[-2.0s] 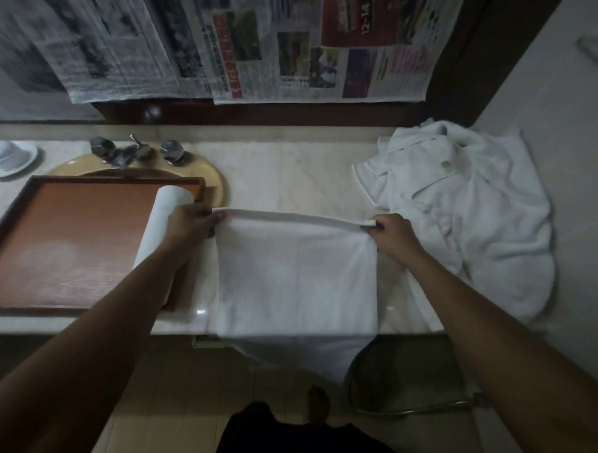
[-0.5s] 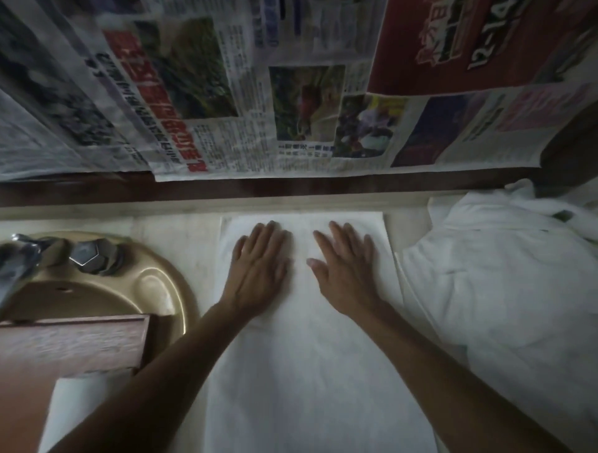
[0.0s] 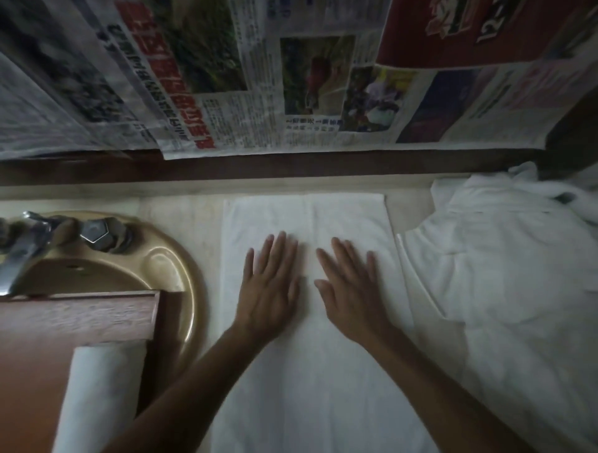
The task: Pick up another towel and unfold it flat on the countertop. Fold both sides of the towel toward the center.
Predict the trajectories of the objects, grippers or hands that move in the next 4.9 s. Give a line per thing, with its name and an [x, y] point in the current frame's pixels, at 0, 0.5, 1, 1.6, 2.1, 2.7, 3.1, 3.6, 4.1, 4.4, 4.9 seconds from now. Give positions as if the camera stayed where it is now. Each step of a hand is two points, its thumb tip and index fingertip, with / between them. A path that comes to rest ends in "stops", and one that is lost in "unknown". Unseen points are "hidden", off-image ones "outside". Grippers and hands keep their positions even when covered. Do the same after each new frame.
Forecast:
white hand towel: [316, 336] [316, 336] [316, 336] [316, 336] [316, 336] [316, 336] [316, 336] [316, 336] [326, 365] [311, 353] [312, 366]
left hand: [295, 275]/[291, 241] [299, 345]/[296, 308] [283, 439]/[276, 391] outside outside outside [415, 421]/[400, 392] [445, 391]/[413, 389] [440, 399]/[438, 406] [384, 410]/[395, 407] [264, 405]/[262, 427]
right hand: [321, 279]/[324, 249] [334, 348]/[334, 314] [356, 423]/[352, 384] outside/[384, 442] outside [416, 425]/[413, 398] [405, 269]/[402, 249] [386, 214]/[390, 210] [410, 198]/[399, 197] [367, 191]/[360, 185] [255, 220]/[263, 222]

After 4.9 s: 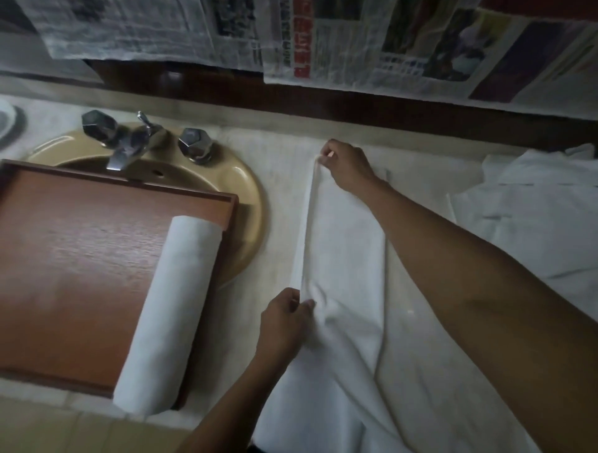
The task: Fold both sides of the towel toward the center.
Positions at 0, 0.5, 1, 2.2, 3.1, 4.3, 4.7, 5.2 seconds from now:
white hand towel: [341, 304] [337, 300] [336, 299] [335, 293] [328, 284] [330, 280] [330, 284] [324, 284]
left hand: [313, 298]/[309, 313] [297, 296]/[291, 303] [299, 296]/[291, 303] [312, 228]/[302, 219] [299, 304]/[304, 307] [298, 215]/[297, 217] [292, 300]/[287, 308] [287, 311]/[274, 322]
right hand: [320, 158]/[326, 162] [320, 158]/[329, 160] [349, 162]/[352, 155] [337, 200]/[331, 182] [319, 218]/[310, 200] [376, 209]/[387, 205] [311, 229]/[307, 206] [310, 222]/[311, 199]

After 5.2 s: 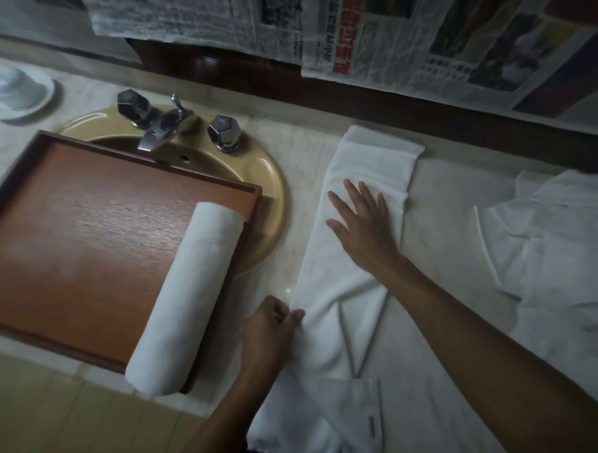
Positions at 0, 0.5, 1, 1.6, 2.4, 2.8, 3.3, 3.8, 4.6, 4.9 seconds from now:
left hand: [301, 308]/[288, 318] [323, 391]/[323, 397] [296, 372]/[278, 371] [289, 378]/[269, 386] [259, 427]/[251, 427] [261, 423]/[253, 423] [269, 416]/[251, 434] [310, 398]/[313, 365] [348, 291]/[350, 258] [323, 267]/[319, 231]
right hand: [333, 221]/[335, 198] [325, 248]/[323, 222] [324, 246]/[325, 220] [312, 440]/[326, 414] outside outside outside/[348, 444] [336, 393]/[350, 360] [364, 290]/[371, 261] [381, 269]/[393, 241]

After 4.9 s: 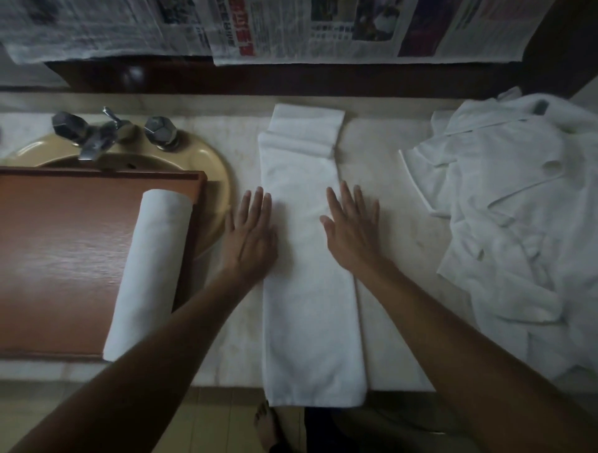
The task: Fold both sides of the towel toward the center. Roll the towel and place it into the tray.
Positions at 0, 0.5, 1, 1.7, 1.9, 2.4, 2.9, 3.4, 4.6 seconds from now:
left hand: [273, 228]/[264, 198] [276, 297]/[264, 262] [257, 338]/[247, 300] [250, 392]/[267, 383] [255, 374]/[260, 373] [258, 367]/[266, 367] [239, 395]/[263, 379] [238, 391]/[258, 382] [250, 379]/[271, 358]
right hand: [326, 219]/[332, 194] [335, 299]/[345, 271] [350, 334]/[352, 304] [342, 387]/[335, 374] [341, 375]/[335, 362] [337, 372]/[318, 365] [336, 387]/[315, 369] [340, 389]/[325, 372] [336, 378]/[321, 350]

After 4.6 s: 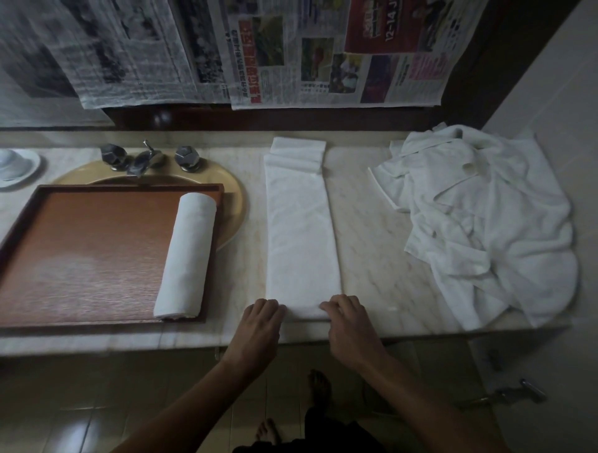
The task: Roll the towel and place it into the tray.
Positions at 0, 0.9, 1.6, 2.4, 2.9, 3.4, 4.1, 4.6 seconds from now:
white hand towel: [301, 232] [299, 233] [299, 230] [302, 237] [300, 242] stops
left hand: [268, 334]/[284, 317] [266, 314]/[272, 309] [270, 329]/[287, 298] [273, 313]/[274, 313] [273, 315]/[276, 313] [280, 308]/[277, 295] [278, 336]/[282, 316] [280, 312]/[279, 304]
right hand: [336, 329]/[323, 309] [337, 322]/[317, 309] [328, 321]/[318, 304] [330, 328]/[318, 309] [326, 316]/[312, 308] [330, 335]/[311, 309] [321, 329]/[319, 314] [322, 337]/[309, 309]

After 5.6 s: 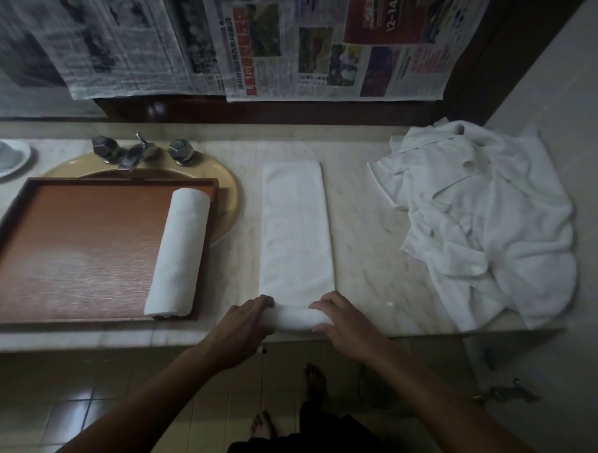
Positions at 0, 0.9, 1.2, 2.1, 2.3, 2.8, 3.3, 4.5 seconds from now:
white hand towel: [296, 252] [296, 249] [296, 245] [296, 258] [296, 256] [295, 252] [297, 273] [298, 266]
left hand: [274, 327]/[275, 307] [277, 335]/[284, 296] [276, 316]/[282, 280] [278, 309]/[274, 300] [281, 306]/[272, 293] [275, 314]/[281, 276] [279, 332]/[276, 312] [283, 318]/[287, 285]
right hand: [314, 324]/[310, 304] [313, 328]/[299, 291] [309, 316]/[299, 280] [314, 329]/[302, 305] [318, 341]/[300, 299] [313, 315]/[297, 276] [307, 327]/[311, 311] [314, 316]/[301, 279]

